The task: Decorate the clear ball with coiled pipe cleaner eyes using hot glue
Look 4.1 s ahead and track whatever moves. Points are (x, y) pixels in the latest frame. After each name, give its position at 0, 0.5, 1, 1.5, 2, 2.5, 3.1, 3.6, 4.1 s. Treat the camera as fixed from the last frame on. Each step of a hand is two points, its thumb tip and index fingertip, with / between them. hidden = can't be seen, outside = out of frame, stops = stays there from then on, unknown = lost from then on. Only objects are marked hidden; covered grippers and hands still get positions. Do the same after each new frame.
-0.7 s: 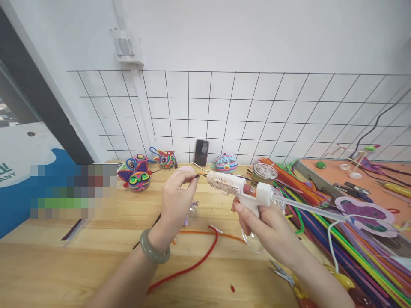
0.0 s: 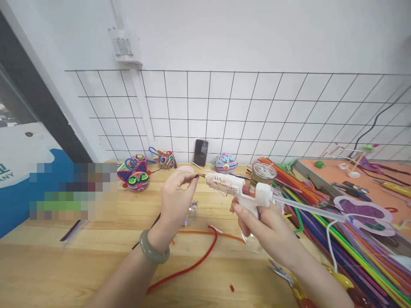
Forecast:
white hot glue gun: hidden (235, 190) (219, 202) (225, 210) stops
black and orange coiled pipe cleaner eye: (195, 176) (193, 173) (197, 174) (197, 175) (199, 175) (201, 177) (215, 188) (222, 195) (224, 197)
long red pipe cleaner: (193, 266) (193, 266) (193, 266) (193, 266) (188, 285) (190, 278) (213, 237) (219, 229) (220, 228)
left hand: (196, 178)/(199, 177) (195, 176)/(195, 174) (200, 176)/(196, 175) (200, 177)/(197, 176) (202, 178)/(198, 177) (204, 180)/(200, 179) (218, 191)/(214, 191) (226, 198)/(222, 198) (231, 199)/(226, 199)
right hand: (236, 205)/(249, 233) (235, 199)/(233, 198) (234, 213)/(227, 198) (217, 224)/(220, 229) (219, 238)/(213, 240) (212, 230)/(207, 235) (234, 197)/(229, 196) (238, 195)/(231, 192) (237, 196)/(229, 193)

